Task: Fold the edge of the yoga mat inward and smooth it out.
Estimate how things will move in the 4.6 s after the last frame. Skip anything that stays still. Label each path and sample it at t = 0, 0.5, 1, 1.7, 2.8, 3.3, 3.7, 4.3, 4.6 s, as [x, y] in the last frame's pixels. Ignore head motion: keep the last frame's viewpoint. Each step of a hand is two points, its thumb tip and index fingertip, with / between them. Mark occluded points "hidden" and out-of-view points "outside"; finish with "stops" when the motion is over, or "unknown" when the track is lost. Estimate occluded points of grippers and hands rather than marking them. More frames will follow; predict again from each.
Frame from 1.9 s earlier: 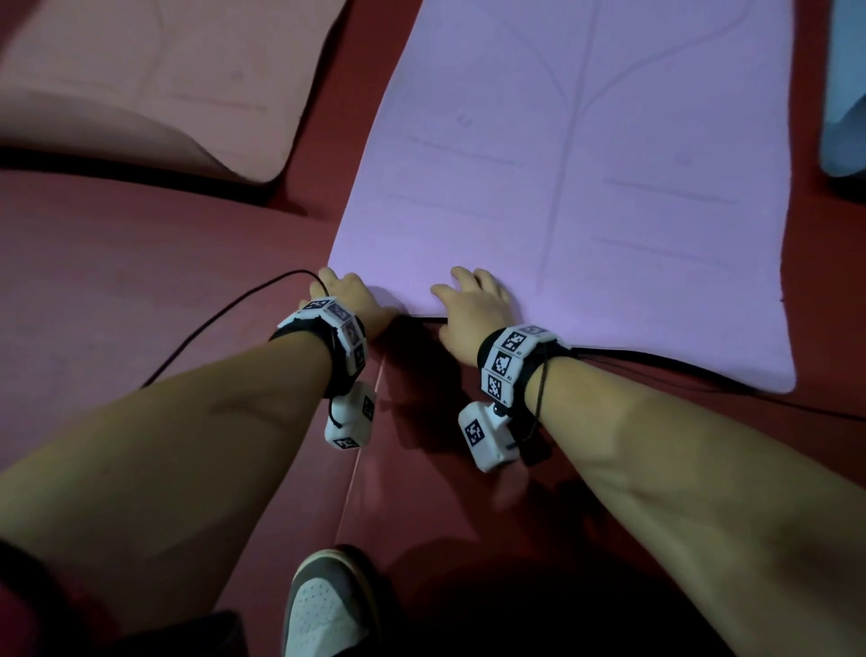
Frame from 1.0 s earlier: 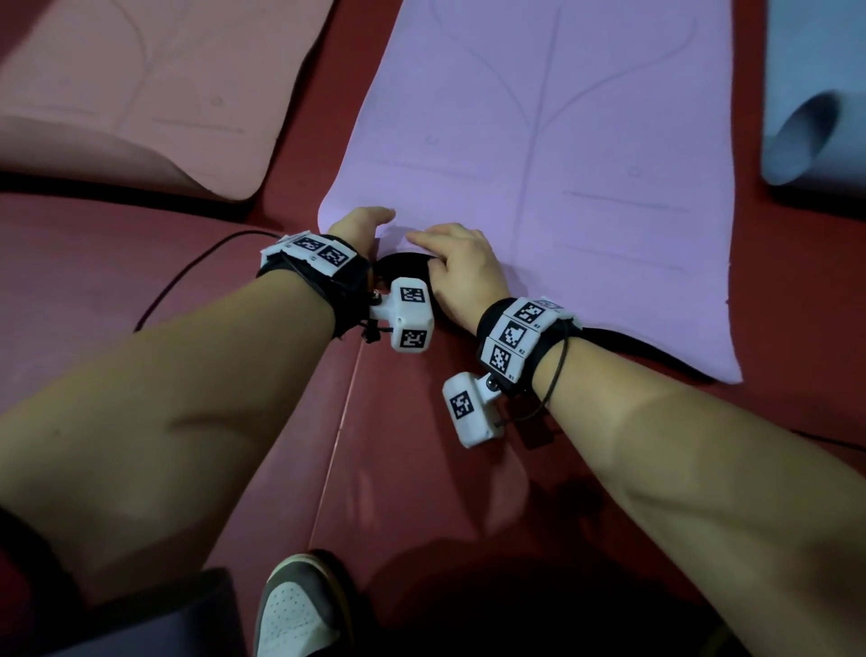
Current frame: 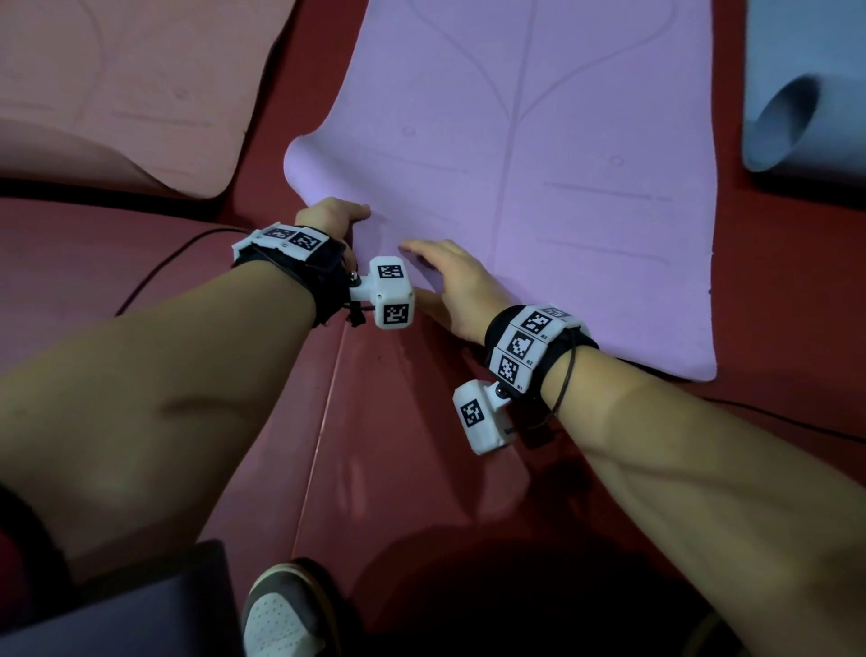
left hand: [371, 218]/[349, 230] [358, 212]/[359, 241] [360, 220]/[360, 248] [399, 184]/[388, 201] unknown
right hand: [401, 295]/[403, 250] [449, 257]/[406, 212] [417, 282]/[392, 234] [444, 271]/[463, 204] [455, 243]/[475, 228] [453, 324]/[449, 293] [515, 347]/[496, 310] [572, 325]/[538, 283] [548, 299]/[539, 290]

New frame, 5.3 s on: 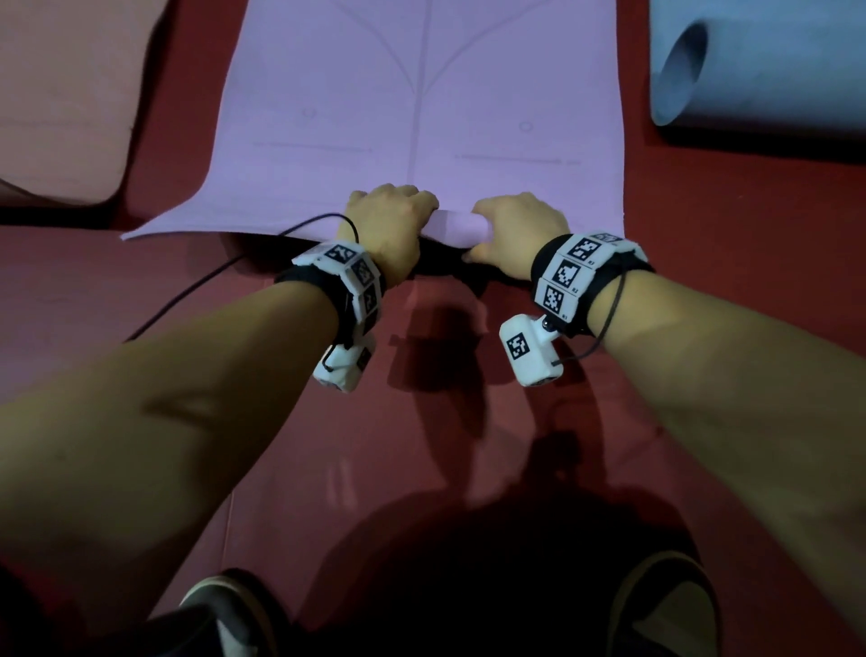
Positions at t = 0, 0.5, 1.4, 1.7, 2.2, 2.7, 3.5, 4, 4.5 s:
lilac yoga mat with alignment lines: [417, 119] [416, 120] [414, 139] [410, 147] [410, 173] [409, 162] [409, 167] [406, 152] [408, 165]
left hand: [410, 233]/[427, 216] [425, 260]/[412, 217] [435, 322]/[408, 290] [410, 295]/[391, 298] [380, 319]/[341, 282] [341, 303]/[301, 284] [330, 298]/[289, 260] [306, 301]/[285, 282] [361, 325]/[304, 285]
right hand: [465, 256]/[476, 232] [498, 222]/[482, 217] [466, 331]/[471, 267] [462, 340]/[485, 299] [437, 328]/[476, 315] [411, 306]/[416, 287] [380, 347]/[356, 292] [394, 320]/[378, 319] [484, 311]/[525, 296]

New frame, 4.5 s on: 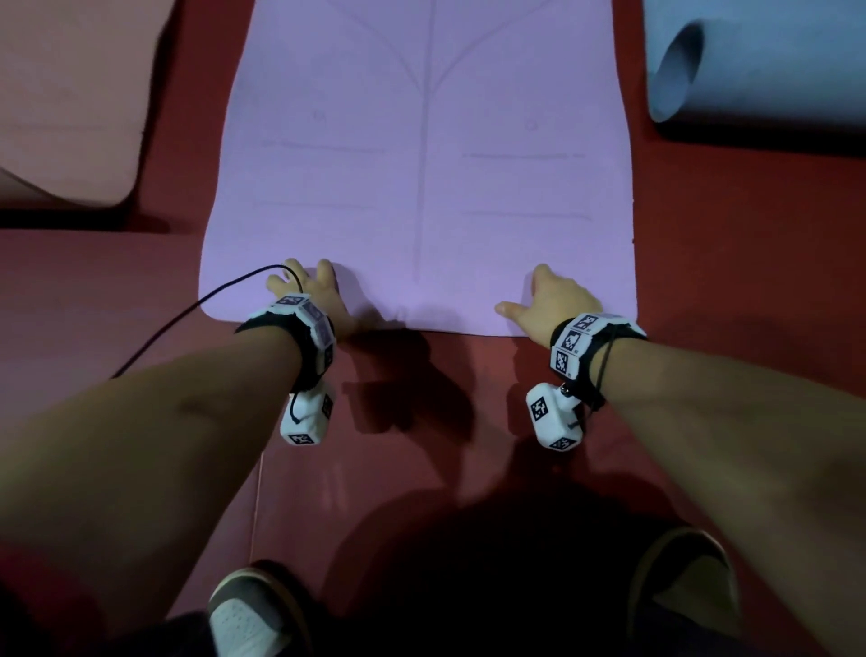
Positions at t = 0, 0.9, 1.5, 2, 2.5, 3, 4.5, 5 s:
lilac yoga mat with alignment lines: [424, 163] [411, 20] stops
left hand: [380, 320]/[322, 283] [385, 277]/[392, 222] unknown
right hand: [499, 304]/[537, 289] [525, 237]/[534, 211] unknown

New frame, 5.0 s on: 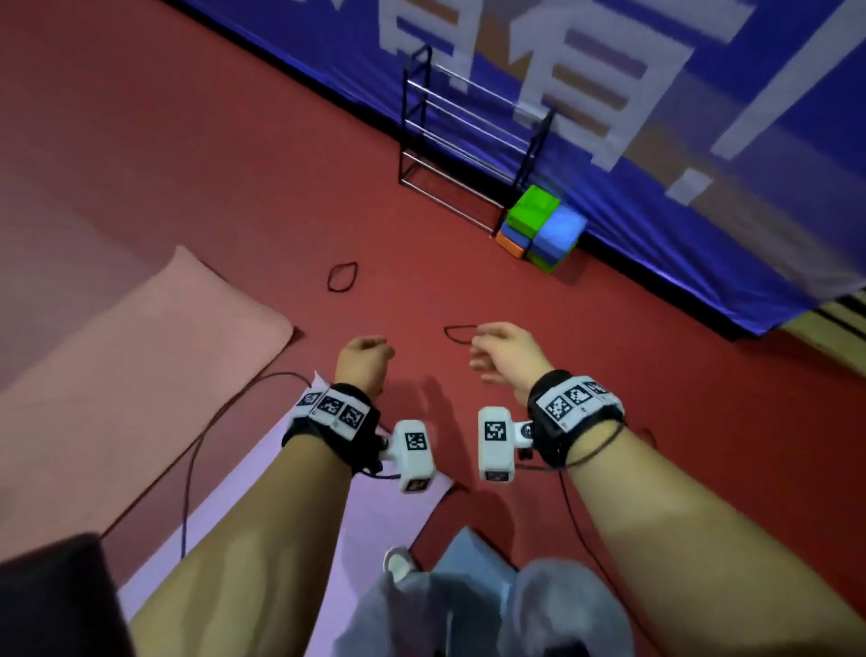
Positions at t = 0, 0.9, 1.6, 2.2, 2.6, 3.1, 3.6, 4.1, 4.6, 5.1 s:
lilac yoga mat with alignment lines: [304, 535] [304, 535] [304, 535] [304, 535] [353, 445] [353, 453] [363, 451] [365, 451] [361, 451] [359, 444]
left hand: [390, 349]/[390, 340] [289, 368]/[280, 369] [433, 419]/[426, 423] [393, 407]/[393, 415] [383, 410]/[377, 423] [375, 421]/[374, 427] [389, 406]/[394, 413] [390, 404]/[396, 414] [388, 402]/[383, 406] [370, 395]/[375, 402]
right hand: [477, 338]/[476, 330] [312, 298]/[303, 300] [395, 347]/[394, 353] [347, 374]/[346, 382] [354, 392]/[340, 406] [351, 396]/[349, 401] [364, 381]/[362, 387] [356, 375]/[350, 379] [347, 371]/[337, 370] [347, 370]/[337, 376]

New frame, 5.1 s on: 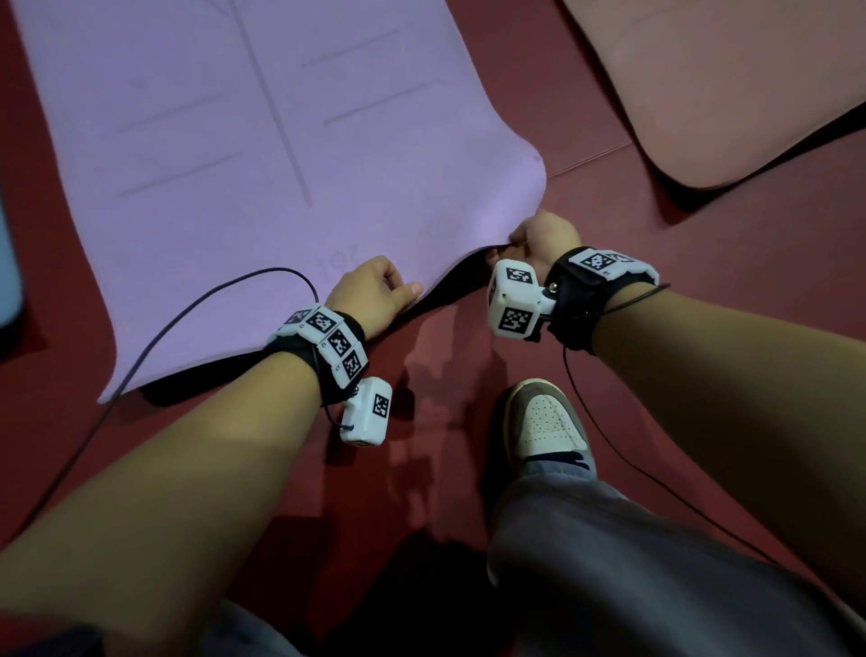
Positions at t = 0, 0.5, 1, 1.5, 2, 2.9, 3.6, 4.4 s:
lilac yoga mat with alignment lines: [287, 163] [265, 156] [277, 165] [272, 162] [268, 163] [268, 161] [273, 164] [279, 194]
left hand: [418, 283]/[399, 288] [404, 274]/[388, 264] [425, 283]/[411, 272] [422, 283]/[400, 273] [422, 291]/[396, 264] [436, 290]/[404, 205] [438, 296]/[417, 217] [425, 328]/[432, 307]
right hand: [517, 254]/[514, 220] [459, 229]/[451, 199] [488, 230]/[490, 222] [458, 200]/[464, 218] [448, 173]/[445, 188] [433, 163]/[420, 190] [437, 223]/[440, 226] [500, 262]/[490, 239]

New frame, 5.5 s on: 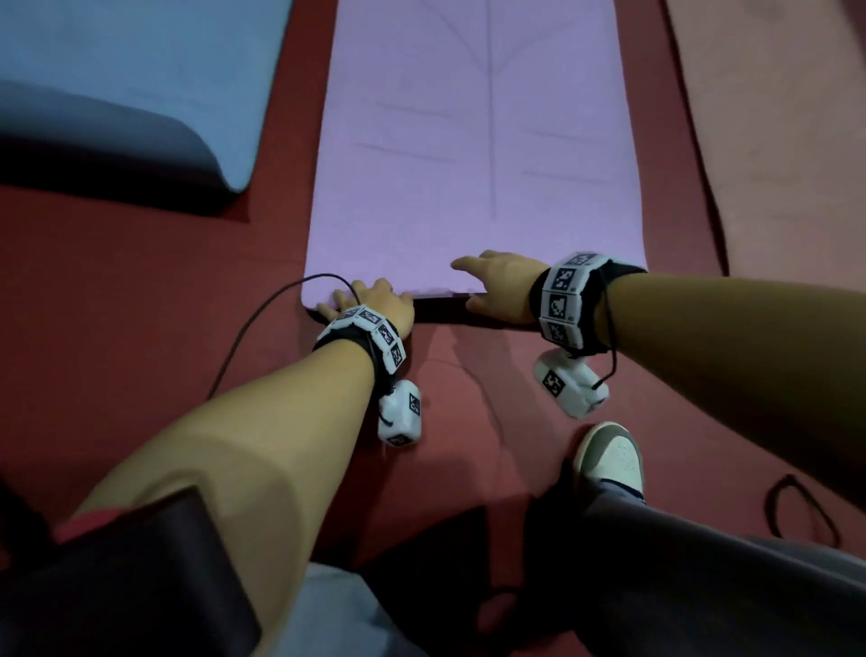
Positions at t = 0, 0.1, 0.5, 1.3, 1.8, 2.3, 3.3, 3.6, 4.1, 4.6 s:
lilac yoga mat with alignment lines: [476, 149] [475, 132] [514, 163] [517, 168] [522, 167] [520, 158] [519, 160] [518, 160] [528, 160] [531, 151]
left hand: [401, 299]/[385, 297] [385, 305]/[375, 305] [354, 322]/[336, 327] [349, 311]/[333, 314] [363, 273]/[342, 280] [372, 228]/[344, 258] [389, 199]/[376, 212] [384, 206]/[365, 226] [428, 267]/[421, 275] [414, 251]/[398, 267]
right hand: [468, 300]/[457, 259] [452, 311]/[447, 271] [405, 310]/[409, 301] [422, 313]/[423, 295] [440, 279]/[443, 274] [428, 297]/[458, 284] [439, 293]/[446, 218] [438, 304]/[447, 232] [441, 291]/[447, 240] [498, 260]/[468, 231]

